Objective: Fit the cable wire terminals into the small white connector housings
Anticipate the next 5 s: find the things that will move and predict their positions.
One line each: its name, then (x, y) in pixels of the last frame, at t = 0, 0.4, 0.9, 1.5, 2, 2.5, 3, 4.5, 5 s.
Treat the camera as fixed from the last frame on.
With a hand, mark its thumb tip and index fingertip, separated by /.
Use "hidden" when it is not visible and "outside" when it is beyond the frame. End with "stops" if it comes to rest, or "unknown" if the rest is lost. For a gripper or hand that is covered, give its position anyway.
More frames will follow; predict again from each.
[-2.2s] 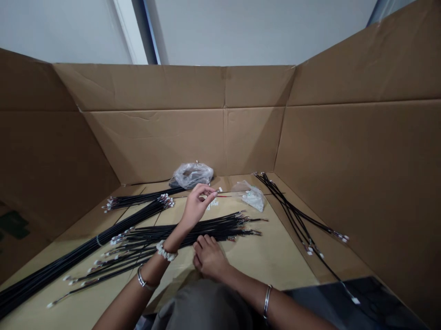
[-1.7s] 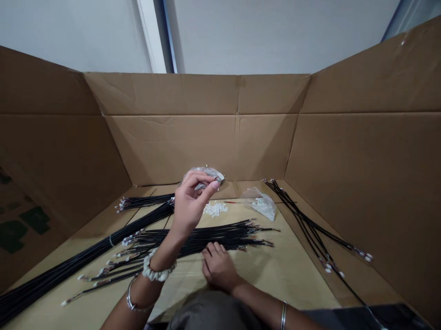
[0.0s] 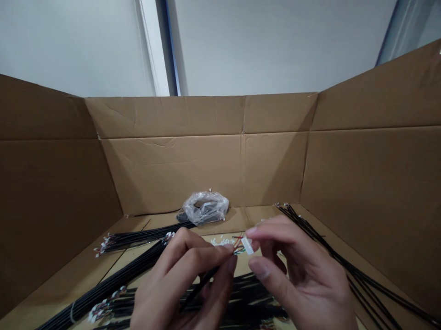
small white connector housing: (247, 246) (243, 248) (236, 253) (240, 239) (232, 241) (238, 229) (241, 225) (254, 223) (257, 225)
black cable with colored wire ends: hidden (201, 275) (189, 273) (190, 273) (195, 273) (210, 244) (195, 261) (237, 228) (239, 231)
right hand: (245, 249)/(245, 243) (244, 248)/(239, 251) (233, 249)/(233, 258) (238, 233)/(239, 246) (232, 234)/(232, 249) (237, 223)/(237, 235) (242, 219)/(238, 226) (228, 222)/(208, 214) (236, 217)/(210, 216)

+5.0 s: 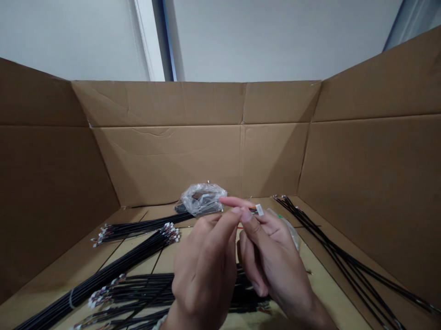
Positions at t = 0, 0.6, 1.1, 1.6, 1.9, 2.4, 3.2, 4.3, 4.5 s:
small white connector housing: (259, 210) (256, 209) (254, 206) (254, 204) (246, 203) (252, 207) (245, 213) (238, 205) (234, 199)
black cable with colored wire ends: (241, 216) (238, 216) (236, 214) (231, 215) (204, 227) (207, 231) (190, 231) (186, 238) (207, 222)
left hand: (228, 223)/(238, 213) (224, 220)/(235, 208) (225, 219)/(235, 206) (223, 216)/(235, 203) (215, 217)/(223, 196) (221, 221)/(230, 200) (209, 220)/(217, 197) (215, 214)/(210, 186) (215, 212)/(211, 187)
right hand: (238, 202)/(211, 202) (230, 204)/(205, 196) (229, 204)/(205, 197) (233, 201)/(209, 197) (246, 202)/(232, 205) (248, 200)/(240, 219) (242, 212)/(242, 224) (242, 217)/(239, 223) (243, 220)/(238, 226)

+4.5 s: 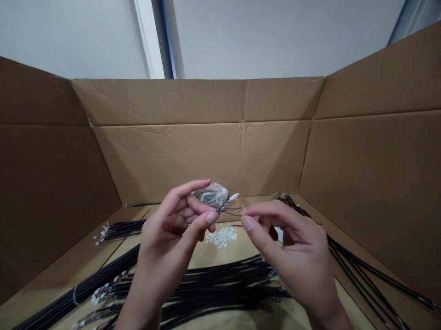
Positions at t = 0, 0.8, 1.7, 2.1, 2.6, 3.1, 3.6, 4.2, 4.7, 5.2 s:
small white connector housing: (234, 197) (240, 202) (240, 203) (238, 199) (245, 207) (243, 212) (243, 213) (243, 215) (243, 217) (244, 218)
black cable with colored wire ends: (207, 220) (186, 235) (185, 240) (193, 233) (196, 229) (190, 230) (190, 230) (190, 230) (189, 231) (183, 241)
left hand: (216, 209)/(211, 185) (210, 213)/(212, 220) (209, 216)/(232, 219) (220, 216)/(234, 216) (218, 221)/(237, 226) (219, 220)/(231, 222) stops
right hand: (244, 217)/(238, 224) (240, 217)/(238, 225) (242, 210)/(242, 220) (240, 212)/(239, 225) (243, 208)/(241, 224) (239, 209)/(244, 219) (238, 211)/(244, 221) (237, 212)/(245, 224) (236, 213)/(246, 229) (237, 215)/(248, 231)

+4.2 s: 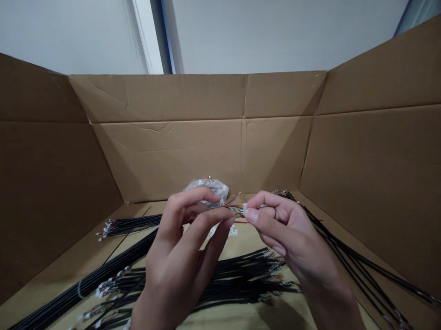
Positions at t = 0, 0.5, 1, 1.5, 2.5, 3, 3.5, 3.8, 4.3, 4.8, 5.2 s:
black cable with colored wire ends: (192, 225) (191, 226) (185, 235) (183, 238) (181, 240) (180, 240) (178, 241) (178, 241) (178, 241) (177, 234) (187, 228)
left hand: (218, 216)/(231, 218) (218, 213)/(232, 213) (219, 213)/(232, 216) (216, 214)/(232, 216) (215, 215)/(233, 219) (211, 217)/(230, 218) (206, 216)/(231, 219) (207, 218)/(230, 218) (206, 214)/(232, 218) (206, 211)/(230, 215) (206, 209)/(226, 214)
right hand: (239, 207)/(247, 219) (238, 208)/(248, 224) (239, 210)/(250, 225) (237, 218)/(251, 227) (238, 213)/(250, 229) (237, 212)/(248, 228) (236, 214)/(249, 229) (236, 214)/(247, 228) (235, 215)/(245, 229) (231, 226)/(235, 209) (234, 222)/(232, 212)

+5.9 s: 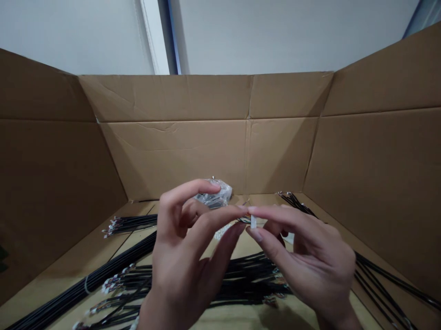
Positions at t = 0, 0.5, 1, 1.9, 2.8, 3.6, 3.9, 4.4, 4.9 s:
small white connector housing: (253, 222) (255, 223) (267, 238) (246, 210) (249, 204) (221, 192) (236, 198) (242, 208) (219, 193)
black cable with colored wire ends: (200, 234) (203, 237) (204, 248) (211, 225) (219, 242) (211, 252) (214, 255) (212, 253) (217, 240)
left hand: (222, 218)/(244, 213) (219, 216)/(240, 213) (236, 224)/(250, 230) (232, 208)/(239, 210) (246, 208)/(249, 209) (239, 200)/(235, 203) (247, 203)/(241, 208) (245, 210)/(238, 203) (224, 203)/(233, 210)
right hand: (245, 225)/(243, 218) (246, 226)/(247, 220) (255, 215)/(257, 204) (247, 217)/(249, 225) (252, 217)/(256, 219) (246, 199)/(244, 204) (253, 208)/(256, 212) (258, 208)/(257, 214) (251, 222)/(246, 230)

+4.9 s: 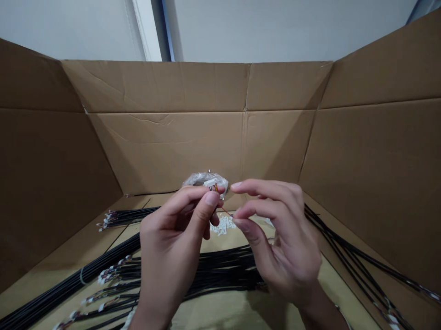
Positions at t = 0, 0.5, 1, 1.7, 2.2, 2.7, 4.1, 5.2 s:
small white connector housing: (210, 183) (237, 202) (248, 206) (247, 203) (248, 205) (249, 200) (244, 203) (237, 198)
black cable with colored wire ends: (207, 229) (194, 235) (193, 238) (200, 227) (193, 231) (191, 232) (186, 234) (201, 215)
left hand: (215, 193)/(224, 200) (227, 210)/(229, 230) (232, 214)/(234, 231) (228, 213)/(230, 218) (220, 211)/(224, 227) (222, 209)/(224, 226) (213, 212)/(219, 225) (208, 217)/(232, 220)
right hand: (241, 212)/(236, 219) (249, 197)/(250, 198) (247, 203)/(247, 220) (243, 201)/(245, 218) (244, 204)/(242, 214) (243, 201)/(243, 209) (242, 206)/(244, 212) (232, 220)/(236, 226)

